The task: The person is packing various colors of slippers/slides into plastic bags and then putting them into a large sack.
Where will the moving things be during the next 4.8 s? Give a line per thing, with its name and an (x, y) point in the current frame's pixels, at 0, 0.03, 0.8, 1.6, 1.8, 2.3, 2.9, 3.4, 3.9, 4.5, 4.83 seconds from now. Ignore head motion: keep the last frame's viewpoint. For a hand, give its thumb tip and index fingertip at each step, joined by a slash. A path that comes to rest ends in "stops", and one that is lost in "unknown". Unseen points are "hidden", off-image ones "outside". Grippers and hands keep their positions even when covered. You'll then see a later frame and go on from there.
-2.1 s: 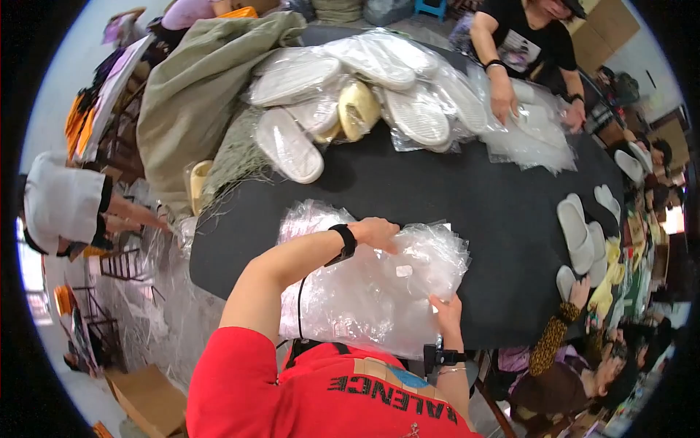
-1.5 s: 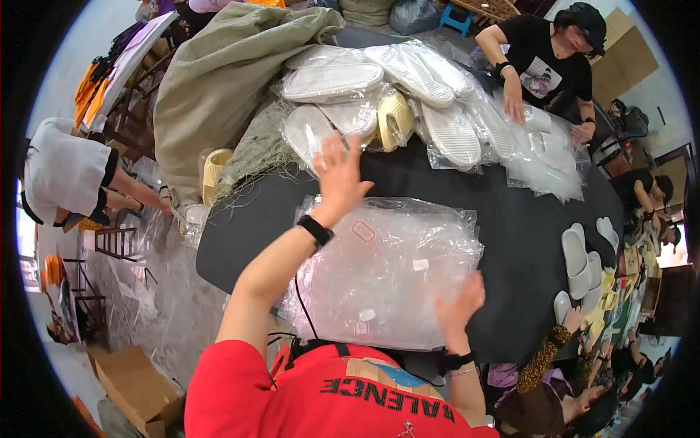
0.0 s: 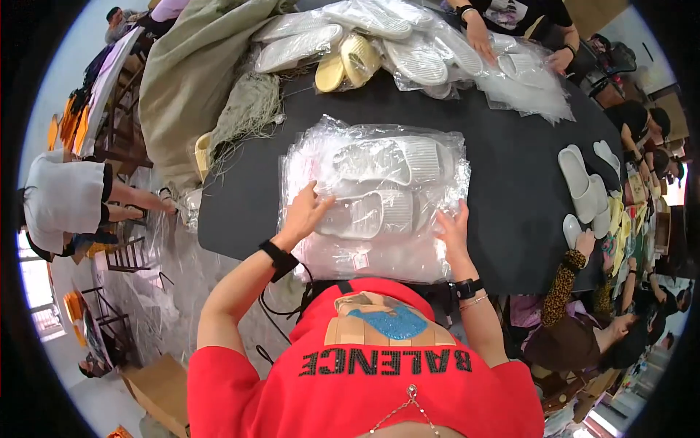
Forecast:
pair of white slippers: (377, 187) (377, 188) (388, 187) (237, 159) (266, 121) (409, 201) (352, 195) (287, 169) (402, 225) (431, 237) (556, 202)
clear plastic bag: (388, 186) (388, 187) (403, 185) (378, 191) (380, 194) (388, 193) (389, 199) (398, 197) stops
left hand: (330, 201)/(315, 183) (331, 201)/(317, 184) (369, 205)/(391, 185) (224, 161)/(225, 151) (242, 134)/(246, 122) (405, 204)/(416, 199) (341, 198)/(349, 189) (280, 166)/(278, 158) (379, 229)/(387, 222) (412, 234)/(433, 221) (399, 190)/(405, 179)
right hand: (435, 217)/(451, 208) (436, 216)/(452, 206) (453, 233)/(449, 232) (451, 239)/(449, 235) (442, 244)/(451, 232) (428, 261)/(428, 259) (395, 261)/(400, 236) (394, 265)/(398, 230) (451, 216)/(464, 191) (459, 260)/(463, 244) (566, 235)/(579, 231)

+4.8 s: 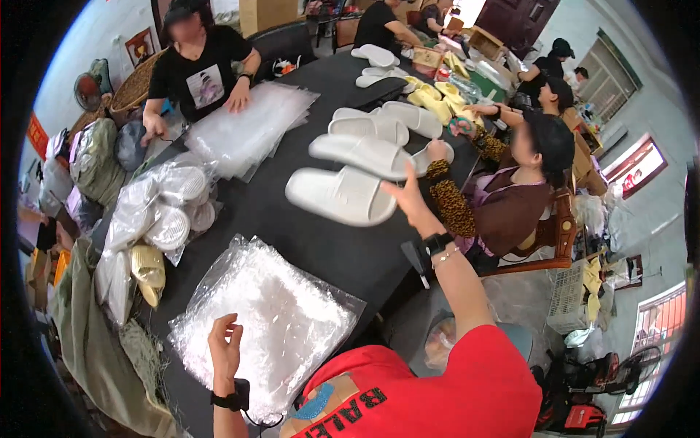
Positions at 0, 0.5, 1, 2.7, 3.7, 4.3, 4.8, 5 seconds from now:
pair of white slippers: (352, 178) (347, 166) stops
pair of white slippers: hidden hidden hidden (118, 211) (251, 324) (251, 327) (253, 323) (247, 326)
clear plastic bag: hidden hidden hidden (115, 198) (260, 310) (258, 316) (264, 302) (259, 307)
left hand: (240, 328)/(236, 317) (253, 372)/(225, 356) (234, 367)/(214, 362) (93, 268)/(91, 256) (166, 304)/(165, 280) (249, 382)/(247, 370) (256, 332)/(247, 317) (254, 330)/(247, 317)
right hand: (382, 191)/(391, 171) (294, 329)/(288, 286) (307, 323)/(303, 283) (307, 361)/(283, 336) (293, 336)/(295, 320) (295, 269)/(303, 250) (297, 276)/(304, 250) (297, 289)/(297, 277)

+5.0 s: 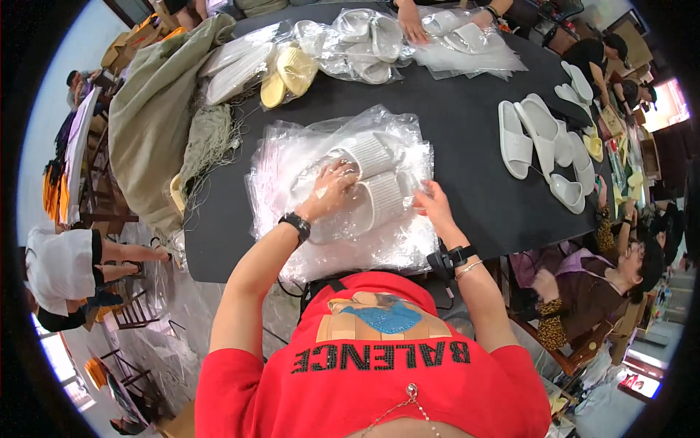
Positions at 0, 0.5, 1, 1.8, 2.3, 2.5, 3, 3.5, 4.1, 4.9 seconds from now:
pair of white slippers: (355, 184) (323, 204) (206, 163) (275, 169) (281, 210) (271, 195) (444, 133) (523, 91) stops
clear plastic bag: (366, 178) (377, 187) (353, 197) stops
left hand: (353, 192)/(358, 176) (315, 212)/(325, 199) (186, 178)/(186, 166) (269, 177)/(270, 165) (272, 223)/(275, 209) (266, 202)/(274, 187) (387, 186)/(394, 169) (323, 233)/(316, 212) (306, 225)/(276, 217) (208, 249)/(195, 254)
right hand: (417, 192)/(422, 183) (464, 204)/(464, 201) (443, 223)/(442, 214) (388, 251)/(387, 234) unknown

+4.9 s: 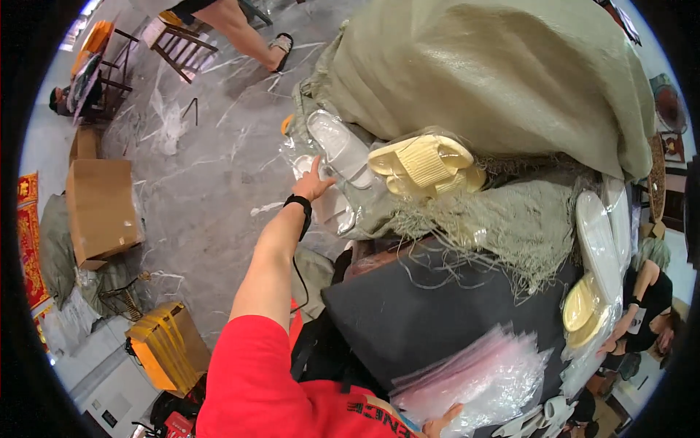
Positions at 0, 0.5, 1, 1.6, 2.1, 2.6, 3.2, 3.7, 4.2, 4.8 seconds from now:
bagged pair of white slippers: (334, 173) (328, 172) (454, 309) (553, 318) stops
pair of yellow slippers: (424, 166) (424, 166) (424, 166) (424, 166) (412, 158) (391, 184) hidden hidden (588, 354) (489, 361)
clear plastic bag: (424, 164) (424, 164) (424, 164) (424, 164) (411, 157) hidden hidden hidden (587, 369) (497, 366)
left hand: (333, 180)/(313, 155) (330, 175)/(327, 164) (394, 295)/(413, 269) (509, 244)/(517, 224) (445, 176)/(466, 165) (413, 179)/(423, 170) (520, 303)/(523, 291) outside (558, 409)/(568, 370) (438, 400)/(448, 368)
right hand: (435, 403)/(463, 392) (430, 410)/(456, 399) (417, 396)/(444, 388) (417, 397)/(445, 390) (426, 410)/(451, 400) (410, 406)/(437, 398) (419, 391)/(447, 382) (419, 389)/(443, 375) (459, 409)/(468, 397) (486, 394)/(485, 370)

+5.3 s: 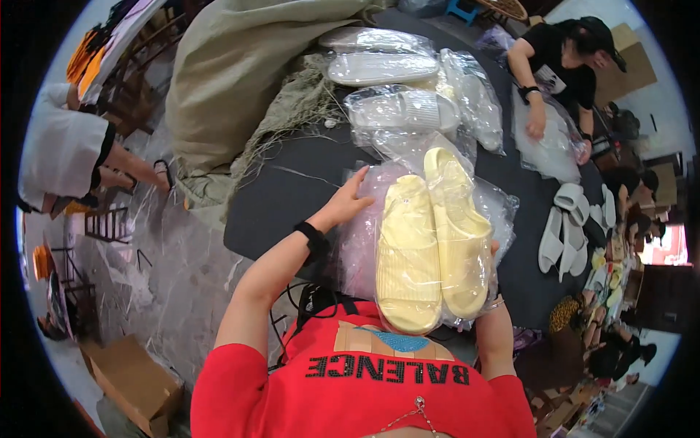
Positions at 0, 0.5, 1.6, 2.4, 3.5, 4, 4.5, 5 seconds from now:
pair of yellow slippers: (433, 243) (507, 268) (495, 267) (458, 261) (441, 254) (442, 252) (455, 260) (441, 253)
clear plastic bag: (433, 235) (508, 263) (490, 265) (450, 254) (437, 247) (440, 247) (454, 253) (440, 246)
left hand: (372, 198)/(367, 166) (177, 162)/(176, 160) (454, 248)/(486, 238) (407, 291)/(412, 280) (420, 235)/(422, 230) (429, 246)/(431, 242) (485, 252)/(486, 249) (425, 255)/(436, 244)
right hand: (491, 239)/(454, 223) (537, 289)/(508, 268) (513, 250)/(491, 241) (483, 242)/(481, 241) (476, 219)/(476, 213) (449, 267)/(454, 255) (451, 263)/(453, 251) (470, 278)/(467, 278)

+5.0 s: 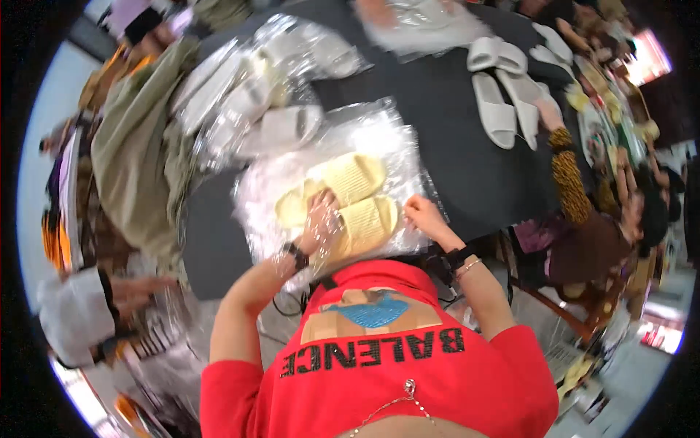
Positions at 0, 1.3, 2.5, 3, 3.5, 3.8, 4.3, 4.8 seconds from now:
bagged pair of white slippers: (262, 120) (262, 120) (262, 120) (262, 120) (262, 120) (265, 118) (227, 104) (325, 188)
pair of yellow slippers: (341, 206) (299, 202) (315, 191) (475, 110) stops
clear plastic bag: (352, 197) (359, 189) (336, 195) (336, 195) (336, 195) (336, 195) (336, 195) hidden
left hand: (338, 215)/(342, 198) (299, 216)/(300, 206) (303, 202)/(306, 194) (314, 160)/(315, 151) (246, 128)/(237, 128) (250, 119)/(239, 121) (178, 103)/(177, 102) (237, 192)/(245, 190)
right hand: (406, 207)/(406, 208) (411, 218)/(408, 205) (361, 208)/(365, 162) (500, 137)/(511, 140) (381, 218)/(378, 185) (378, 219)/(384, 181) (380, 210)/(389, 176) (393, 187)/(393, 176)

